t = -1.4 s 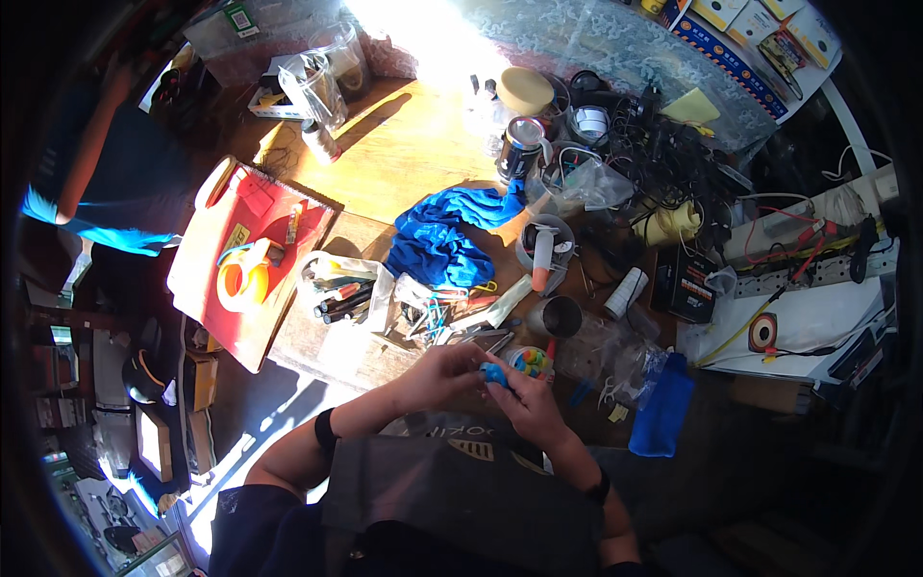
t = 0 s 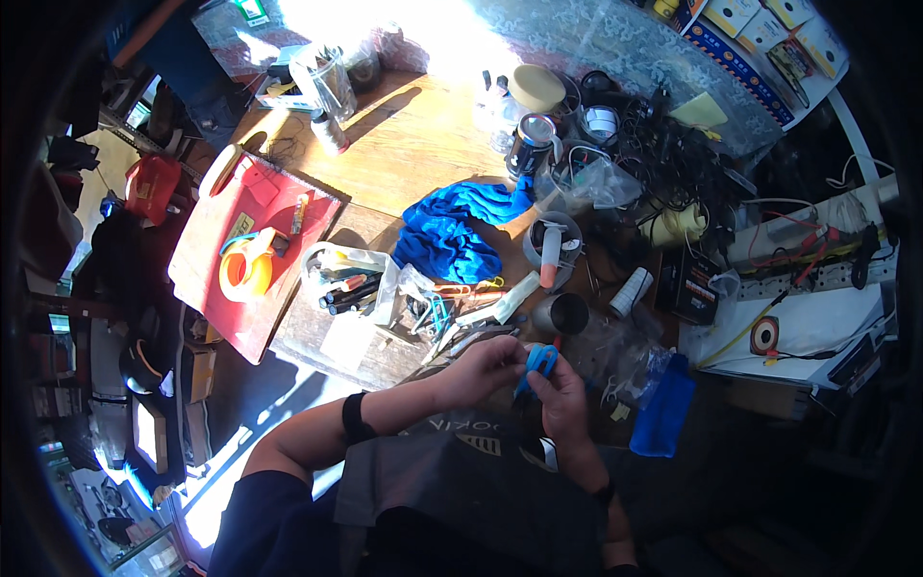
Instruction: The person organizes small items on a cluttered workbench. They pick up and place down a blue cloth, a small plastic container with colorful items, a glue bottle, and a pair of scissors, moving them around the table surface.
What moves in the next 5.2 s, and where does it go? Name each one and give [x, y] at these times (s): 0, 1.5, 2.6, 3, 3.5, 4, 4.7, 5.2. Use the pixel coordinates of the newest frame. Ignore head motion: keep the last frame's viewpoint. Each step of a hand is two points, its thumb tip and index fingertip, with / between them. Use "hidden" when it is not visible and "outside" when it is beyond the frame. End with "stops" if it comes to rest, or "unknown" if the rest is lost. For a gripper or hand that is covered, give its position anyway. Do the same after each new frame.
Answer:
clear plastic jar of colorful snips: [536, 358] [536, 358] [536, 358] [536, 358] [534, 361] [532, 363] [543, 376] [542, 381]
bunch of blue and orange thread snips: [539, 362] [562, 372] [580, 373] [578, 375] [574, 372] [605, 382] [616, 380] [607, 369]
left hand: [522, 373]/[523, 368] [520, 370]/[514, 362] [425, 319]/[420, 304] [491, 345]/[494, 330] [557, 366]/[554, 350] [512, 384]/[536, 334] [535, 400]/[537, 353] [533, 413]/[534, 366]
right hand: [531, 375]/[534, 350] [548, 370]/[552, 359] [579, 367]/[584, 355] [568, 371]/[569, 357] [558, 371]/[561, 353] [603, 370]/[609, 359] [625, 370]/[623, 363] [608, 356]/[609, 353]

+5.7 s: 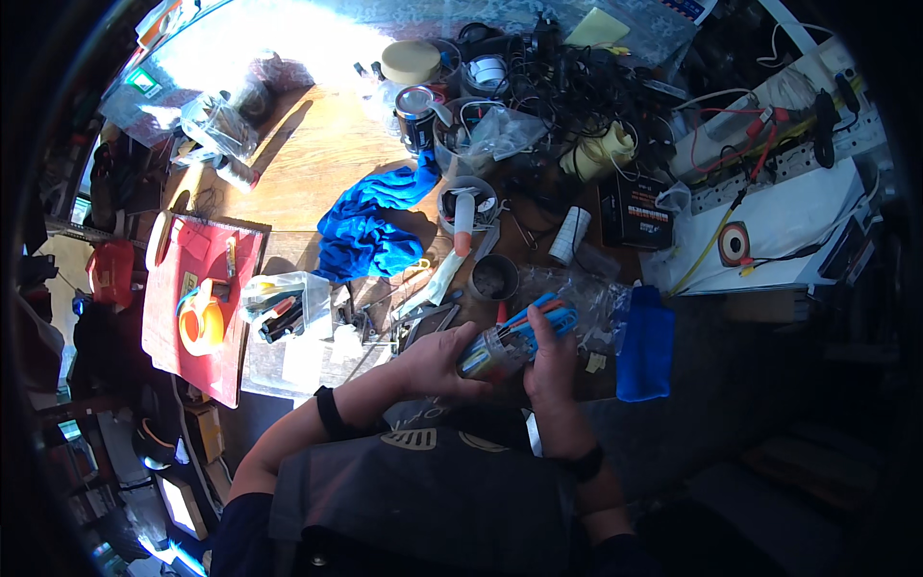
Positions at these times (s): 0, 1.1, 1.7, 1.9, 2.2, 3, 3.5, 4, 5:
clear plastic jar of colorful snips: [487, 356] [467, 354] [388, 358] [370, 361] [365, 363] [404, 370] [410, 366] [409, 360] [392, 367]
bunch of blue and orange thread snips: [534, 325] [534, 317] [472, 331] [469, 327] stops
left hand: [488, 394]/[475, 347] [466, 386]/[462, 343] [395, 371]/[394, 339] [376, 362]/[382, 340] [367, 367]/[381, 344] [413, 379]/[419, 350] [416, 373]/[421, 349] [414, 362]/[420, 343] [393, 373]/[401, 340]
right hand: [535, 310]/[542, 303] [550, 301]/[552, 296] [485, 325]/[484, 326] [495, 331]/[495, 333] [506, 330]/[500, 324] [475, 327]/[463, 337] [471, 323]/[460, 320] [459, 338]/[446, 329] [486, 339]/[481, 318]

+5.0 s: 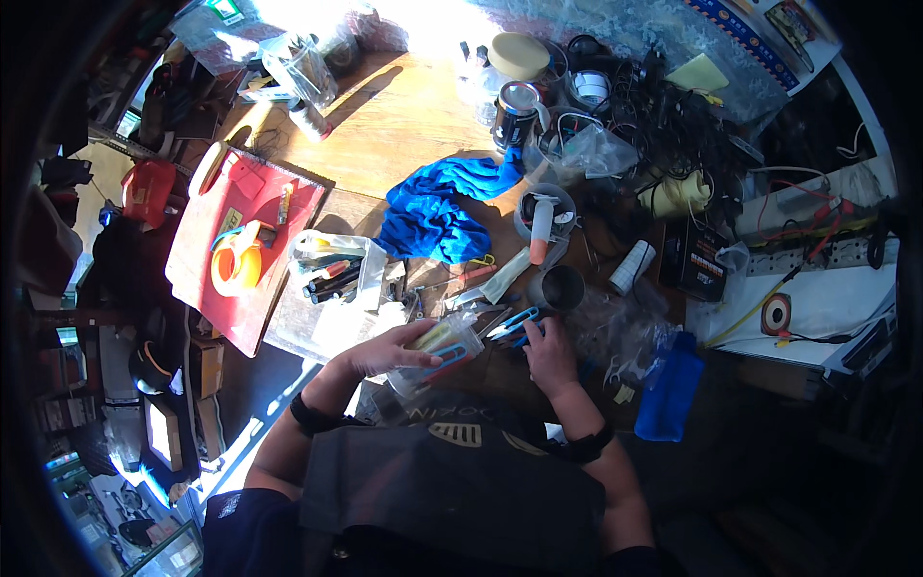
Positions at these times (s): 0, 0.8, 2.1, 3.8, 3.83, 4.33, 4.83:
clear plastic jar of colorful snips: [436, 355] [433, 354] [453, 367] [436, 363] [436, 363] [443, 366] [449, 367]
blue thread snips: hidden hidden [518, 323] [503, 354] [502, 354] [507, 349] [489, 351]
white glue bottle with red cap: hidden [553, 373] [569, 345] [569, 345] [569, 345] [569, 345] hidden
left hand: [440, 362]/[450, 330] [436, 366]/[445, 331] [452, 390]/[470, 348] [437, 382]/[447, 340] [438, 384]/[449, 341] [444, 383]/[457, 346] [450, 372]/[465, 352]
right hand: [527, 347]/[528, 325] [553, 355]/[549, 343] [506, 365]/[502, 355] [515, 352]/[509, 344] [513, 353]/[507, 345] [523, 335]/[515, 332] [508, 341]/[503, 337]

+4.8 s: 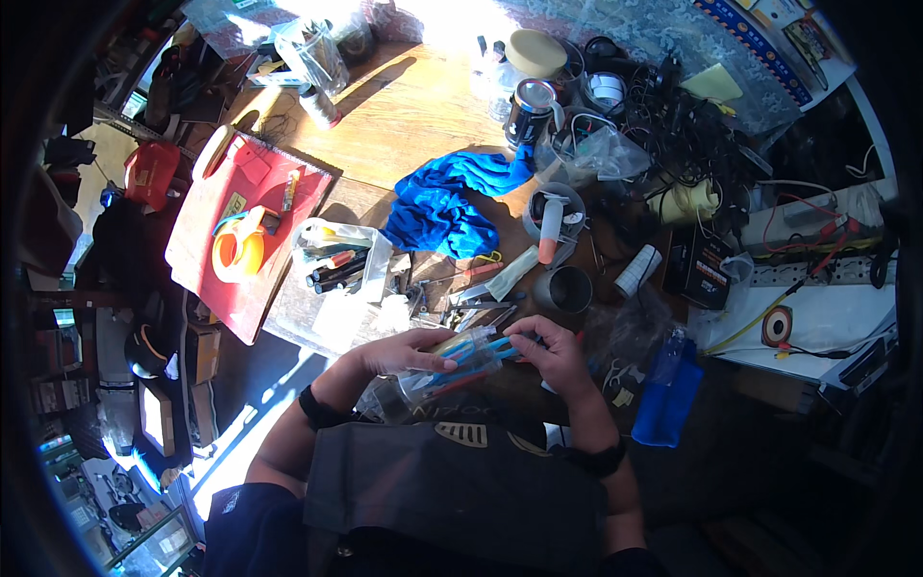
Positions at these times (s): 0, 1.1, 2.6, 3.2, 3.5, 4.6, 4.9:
clear plastic jar of colorful snips: [451, 364] [452, 365] [458, 366] [457, 364] [456, 365] [451, 359] [432, 338]
blue thread snips: [493, 349] [512, 336] [501, 337] [498, 339] [499, 338] [572, 321] [586, 299]
left hand: [453, 369]/[468, 348] [461, 366]/[473, 350] [459, 383]/[480, 356] [465, 362]/[479, 356] [464, 362]/[480, 358] [453, 380]/[473, 340] [431, 373]/[444, 312]
right hand: [513, 340]/[508, 336] [540, 324]/[538, 316] [527, 319]/[524, 312] [522, 325]/[520, 318] [519, 326]/[520, 317] [602, 312]/[603, 307] [600, 303]/[605, 297]

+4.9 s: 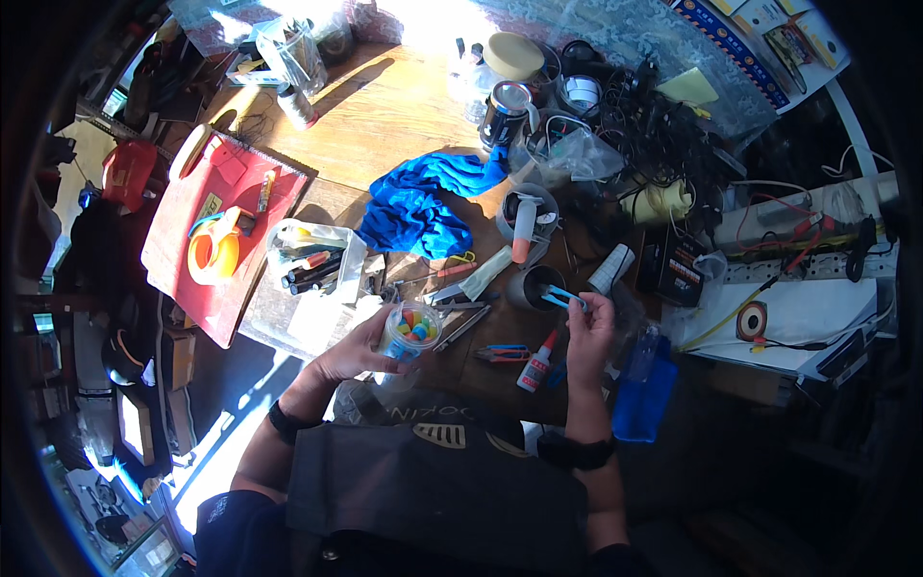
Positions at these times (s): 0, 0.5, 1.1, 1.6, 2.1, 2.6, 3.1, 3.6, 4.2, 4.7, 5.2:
clear plastic jar of colorful snips: [408, 338] [374, 344] [352, 353] [216, 297] [272, 132] [366, 60] [365, 36] stops
bunch of blue and orange thread snips: [503, 352] [497, 352] [494, 348] [562, 293] [545, 328] [523, 363] [526, 338] [390, 314] [292, 327] [317, 328] [334, 339]
blue thread snips: [560, 297] hidden hidden hidden hidden hidden hidden hidden hidden [508, 298] [346, 355]
left hand: [408, 373]/[419, 312] [377, 382]/[379, 318] [359, 386]/[362, 324] [229, 327]/[237, 262] [287, 145]/[282, 116] [384, 74]/[359, 62] [384, 82]/[395, 85] [404, 292]/[413, 312] [308, 317]/[317, 330] [328, 315]/[343, 321] [348, 319]/[367, 329]
right hand: [574, 301]/[579, 296] [509, 359]/[510, 340] [511, 356]/[509, 347] [567, 309]/[570, 294] [544, 341]/[555, 327] [516, 387]/[531, 379] [517, 358]/[538, 343] [391, 332]/[407, 298] [523, 304]/[537, 305] [520, 328]/[513, 307] [366, 369]/[368, 339]

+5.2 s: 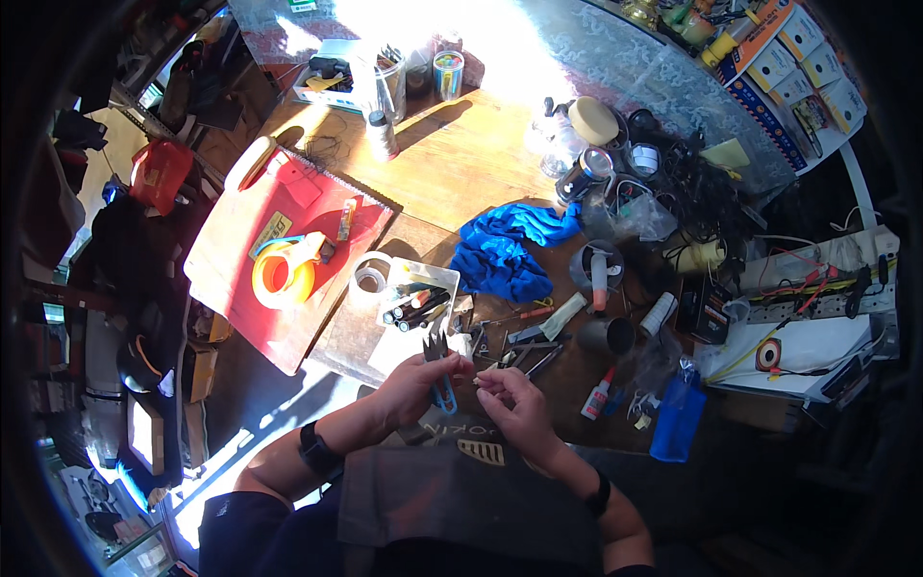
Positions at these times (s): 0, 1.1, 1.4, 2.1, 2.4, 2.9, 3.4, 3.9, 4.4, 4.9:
bunch of blue and orange thread snips: [440, 375] [582, 376] stops
blue thread snips: [444, 389] [582, 376] stops
metal tweezers: [544, 362] [544, 362] [556, 376] [531, 355] [547, 360] [560, 375] [547, 375] [551, 381] [552, 383] [558, 387]
left hand: [457, 357]/[471, 365] [401, 352]/[408, 356] [362, 344]/[372, 347] [370, 354]/[375, 354] [380, 328]/[376, 313] [400, 334]/[388, 302] [407, 326]/[400, 304] [406, 323]/[417, 299] [411, 327]/[416, 302] [382, 314]/[401, 289]
right hand: [475, 403]/[476, 375] [530, 372]/[543, 382] [548, 383]/[551, 389] [540, 368]/[549, 359] [542, 376]/[548, 371] [547, 388]/[554, 379] [531, 390]/[539, 383] [534, 394]/[540, 388] [534, 394]/[541, 390] [538, 399]/[545, 395]

